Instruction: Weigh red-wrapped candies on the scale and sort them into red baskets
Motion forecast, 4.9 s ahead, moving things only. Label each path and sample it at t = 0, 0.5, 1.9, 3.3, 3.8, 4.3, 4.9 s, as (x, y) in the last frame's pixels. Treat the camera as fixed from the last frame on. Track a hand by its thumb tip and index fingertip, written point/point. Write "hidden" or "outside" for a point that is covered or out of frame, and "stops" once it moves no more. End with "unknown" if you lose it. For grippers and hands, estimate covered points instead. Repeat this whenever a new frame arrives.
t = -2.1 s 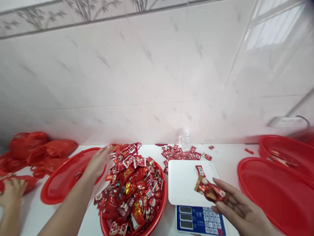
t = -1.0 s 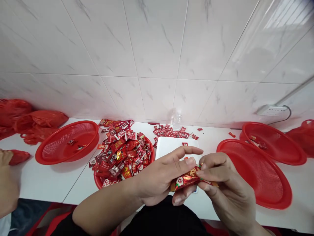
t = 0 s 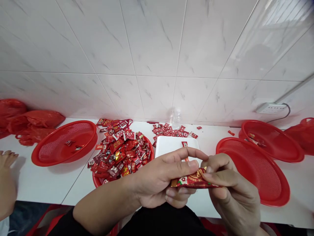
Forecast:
long red and gold candy packet: (193, 180) (195, 185) (198, 177) (202, 174) (201, 176) (202, 176) (203, 181)
left hand: (198, 163)/(209, 162) (201, 168)/(211, 165) (194, 162)/(199, 152) (200, 192)/(199, 156) (193, 188)/(194, 164) (194, 194)/(194, 162) (198, 203)/(193, 166)
right hand: (215, 193)/(207, 180) (219, 200)/(209, 187) (218, 193)/(213, 180) (212, 179)/(208, 168) (213, 185)/(216, 181) (214, 187)/(217, 184) (216, 190)/(219, 184)

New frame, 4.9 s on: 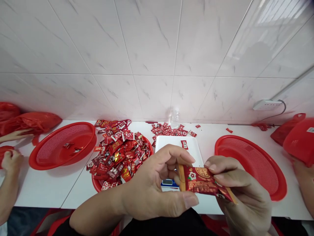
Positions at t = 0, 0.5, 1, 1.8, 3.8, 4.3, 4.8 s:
long red and gold candy packet: (204, 182) (204, 178) (201, 173) (199, 168) (183, 156) (182, 156) (179, 148)
left hand: (198, 204)/(192, 167) (197, 198)/(194, 163) (194, 189)/(193, 158) (191, 179)/(191, 158) unknown
right hand: (216, 190)/(219, 184) (215, 187)/(219, 181) (214, 185)/(217, 176) (210, 180)/(216, 165) (185, 158)/(183, 156) (184, 158)/(182, 154) (180, 149)/(178, 145)

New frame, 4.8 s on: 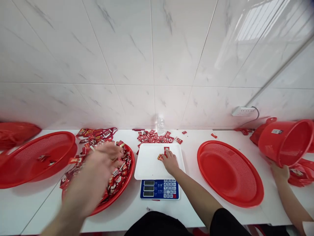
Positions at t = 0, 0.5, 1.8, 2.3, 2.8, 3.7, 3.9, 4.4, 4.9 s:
long red and gold candy packet: (161, 157) (165, 163) (154, 188) (54, 165) (49, 165) (40, 165) stops
small dark red candy with white label: (167, 150) (168, 157) (143, 181) hidden hidden (13, 178) stops
small red candy: hidden hidden hidden hidden hidden hidden hidden (138, 161) (147, 154)
wide red patterned candy packet: hidden hidden hidden hidden hidden hidden hidden (143, 175) (158, 174)
left hand: (119, 161)/(126, 157) (160, 180)/(159, 182) (150, 178)/(152, 180) (42, 163)/(45, 161) (51, 156)/(53, 153) (109, 179)/(119, 171) (109, 179)/(120, 173) (137, 168)/(140, 160) (129, 171)/(131, 165)
right hand: (162, 159)/(161, 155) (167, 166)/(164, 164) (166, 188)/(164, 184) (154, 197)/(155, 194) (146, 201)/(149, 198) (148, 202)/(148, 198) (153, 202)/(153, 199) (153, 208)/(153, 205) (151, 209)/(151, 205)

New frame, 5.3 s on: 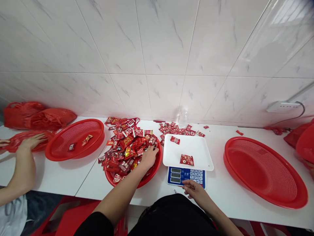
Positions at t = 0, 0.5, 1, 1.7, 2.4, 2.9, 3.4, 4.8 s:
wide red patterned candy packet: (187, 159) (187, 159) (187, 159) (186, 156) (190, 160) (169, 166) (182, 176) (194, 188)
red candy packet with white edges: hidden (152, 145) (171, 157) (152, 158) (153, 173) (153, 178) (176, 178) (186, 187)
left hand: (153, 155)/(159, 151) (151, 149)/(152, 141) (175, 152)/(172, 145) (150, 155)/(152, 151) (150, 168)/(154, 164) (152, 173)/(153, 169) (180, 185)/(179, 167) (145, 151)/(147, 142)
right hand: (185, 186)/(182, 184) (183, 183)/(181, 181) (184, 181)/(182, 179) (184, 158)/(187, 147) (184, 151)/(185, 148) (161, 155)/(160, 152) (176, 164)/(174, 162) (187, 175)/(186, 174)

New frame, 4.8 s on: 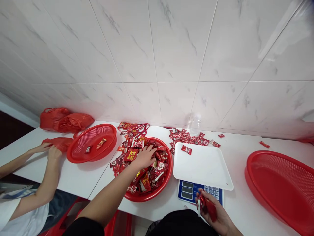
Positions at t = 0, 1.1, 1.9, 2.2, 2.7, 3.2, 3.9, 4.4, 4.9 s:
wide red patterned candy packet: (210, 208) (216, 214) (214, 202) (212, 200) (208, 199) (211, 192) (213, 187) (226, 200) (227, 200)
red candy packet with white edges: (201, 206) (203, 209) (200, 194) (199, 193) (192, 183) (186, 171) (186, 171) (190, 171) (193, 171)
small red and white candy: hidden hidden hidden hidden (200, 192) (200, 181) (201, 167) stops
small red candy: hidden (156, 150) (192, 162) stops
left hand: (155, 159)/(157, 149) (154, 150)/(158, 147) (202, 185)/(203, 183) (202, 189)/(203, 186) (194, 182)/(192, 176) (186, 179)/(185, 169) (189, 185)/(188, 168) (205, 164)/(198, 148) (201, 164)/(198, 151)
right hand: (201, 192)/(201, 189) (205, 195)/(202, 192) (206, 185)/(202, 176) (206, 184)/(202, 174) (205, 182)/(201, 178) (209, 180)/(209, 180) (212, 177)/(211, 176) (226, 191)/(224, 189) (227, 193)/(224, 190)

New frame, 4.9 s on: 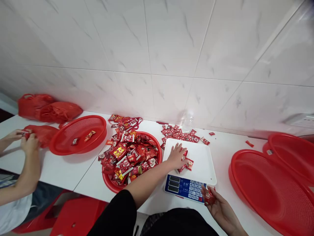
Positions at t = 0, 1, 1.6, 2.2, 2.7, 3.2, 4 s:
wide red patterned candy packet: (209, 196) (193, 197) (193, 197) (195, 198) (193, 197) (192, 197) (188, 195)
left hand: (189, 161)/(187, 149) (144, 144)/(144, 144) (148, 147)/(145, 147) (156, 153)/(156, 154) (142, 144)/(142, 141) (143, 144)/(143, 146) (185, 185)/(185, 182)
right hand: (210, 189)/(207, 185) (195, 189)/(194, 185) (194, 189)/(193, 185) (196, 191)/(195, 187) (194, 190)/(193, 185) (194, 191)/(193, 186) (195, 189)/(190, 183)

